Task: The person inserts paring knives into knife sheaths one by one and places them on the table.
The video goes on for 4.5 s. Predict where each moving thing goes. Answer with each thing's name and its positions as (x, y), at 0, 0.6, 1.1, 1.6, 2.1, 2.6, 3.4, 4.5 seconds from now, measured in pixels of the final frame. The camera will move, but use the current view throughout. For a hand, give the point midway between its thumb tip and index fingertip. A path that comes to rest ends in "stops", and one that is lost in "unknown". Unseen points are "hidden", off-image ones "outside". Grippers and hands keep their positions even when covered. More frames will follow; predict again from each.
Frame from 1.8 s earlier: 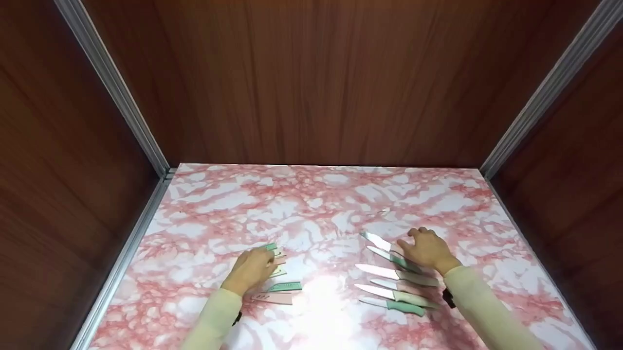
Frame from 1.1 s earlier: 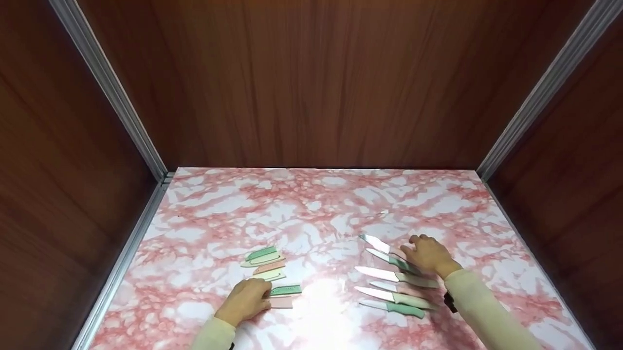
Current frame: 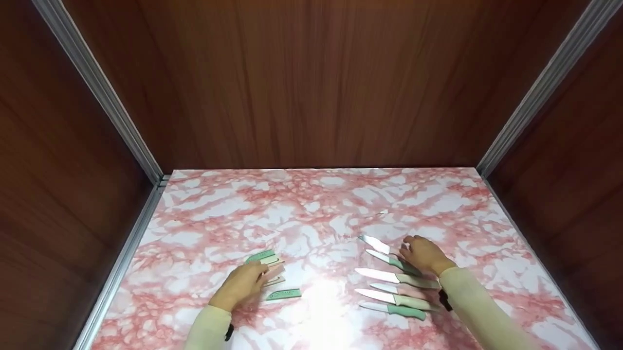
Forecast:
pink slotted knife sheath: (269, 273) (280, 244) (288, 241) (290, 242) (296, 244) (301, 248) (309, 252) (307, 253)
pink-handled paring knife: (388, 250) (388, 250) (389, 249) (390, 247) (391, 237) (376, 244) (364, 249) (366, 254)
left hand: (272, 275) (284, 244) (292, 241) (293, 245) (300, 248) (310, 249) (315, 250) (313, 253)
right hand: (405, 244) (406, 248) (405, 249) (403, 250) (404, 241) (387, 244) (379, 248) (378, 252)

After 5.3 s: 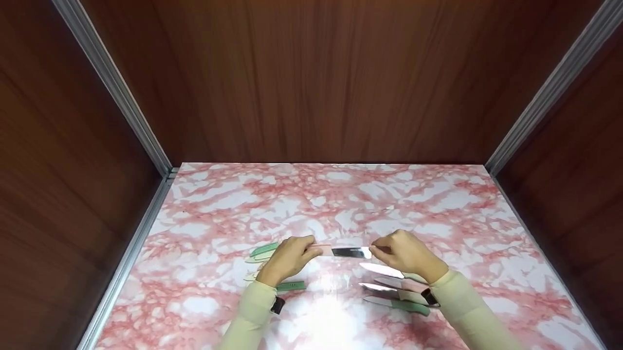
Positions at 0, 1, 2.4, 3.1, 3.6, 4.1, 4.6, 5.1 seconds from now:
pink slotted knife sheath: (314, 251) (318, 256) (326, 258) (327, 257) (329, 257) stops
pink-handled paring knife: (368, 253) (365, 257) (360, 258) (358, 258) (358, 257) (356, 256) stops
left hand: (320, 251) (324, 255) (334, 258) (334, 258) (335, 257) stops
right hand: (379, 249) (376, 255) (372, 257) (369, 256) (370, 255) (366, 254) (362, 255) (361, 255)

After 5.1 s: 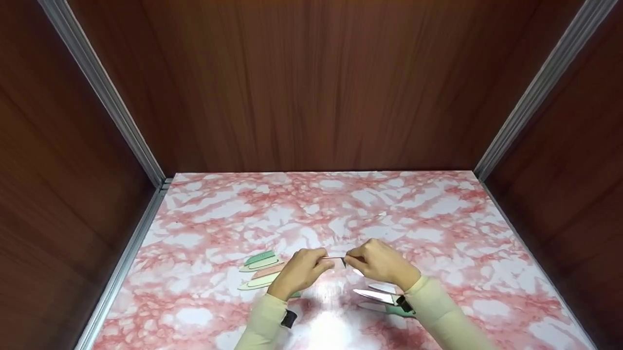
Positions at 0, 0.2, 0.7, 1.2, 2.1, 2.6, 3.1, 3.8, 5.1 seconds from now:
pink slotted knife sheath: (325, 262) (325, 262) (324, 259) (328, 248) (352, 220) (351, 211) (345, 210) stops
pink-handled paring knife: (346, 262) (345, 261) (343, 259) (350, 248) (364, 227) (360, 220) (347, 222) (342, 221) (343, 225)
left hand: (333, 263) (334, 263) (331, 260) (305, 258) (287, 266) (284, 267) (276, 264) (272, 261) (269, 253)
right hand: (354, 260) (355, 260) (349, 258) (355, 247) (375, 231) (366, 221) (352, 228) (347, 226) (396, 251)

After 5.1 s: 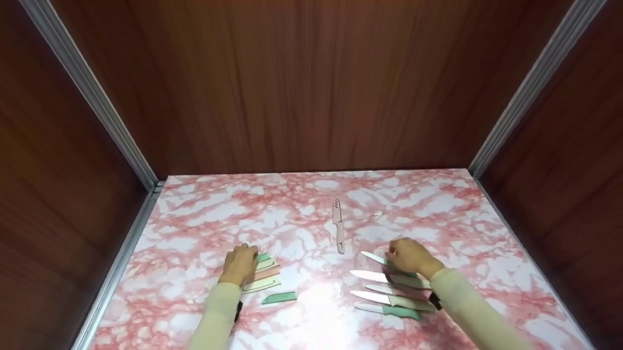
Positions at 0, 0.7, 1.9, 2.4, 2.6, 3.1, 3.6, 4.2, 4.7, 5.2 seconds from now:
green knife sheath: (260, 258) (252, 251) (273, 256) (288, 252) (295, 251) (304, 253) (309, 255) (310, 257) (311, 261) (312, 262)
green-handled paring knife: (386, 262) (386, 262) (385, 256) (371, 245) (365, 246) (361, 250) (354, 253) (349, 255) (346, 259) (346, 261)
left hand: (264, 256) (260, 247) (280, 251) (295, 250) (302, 250) (311, 253) (316, 254) stops
right hand: (392, 252) (398, 259) (395, 256) (381, 245) (376, 246) (368, 251) (361, 252) (357, 252) stops

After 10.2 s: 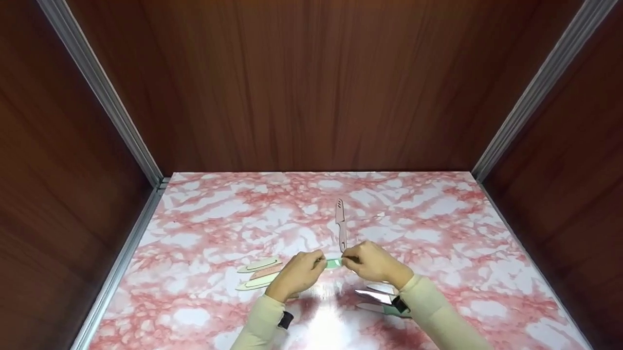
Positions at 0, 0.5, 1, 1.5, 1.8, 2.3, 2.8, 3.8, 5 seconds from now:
green knife sheath: (326, 263) (334, 247) (350, 228) (363, 218) (362, 216) (358, 216) stops
green-handled paring knife: (343, 262) (355, 248) (366, 235) (374, 228) (371, 226) (362, 227) stops
left hand: (329, 262) (307, 264) (292, 270) (286, 271) (285, 272) (279, 270) (272, 269) (276, 252) (275, 258)
right hand: (348, 260) (361, 246) (376, 238) (385, 231) (382, 228) (370, 231) (363, 226) (384, 247) (409, 294)

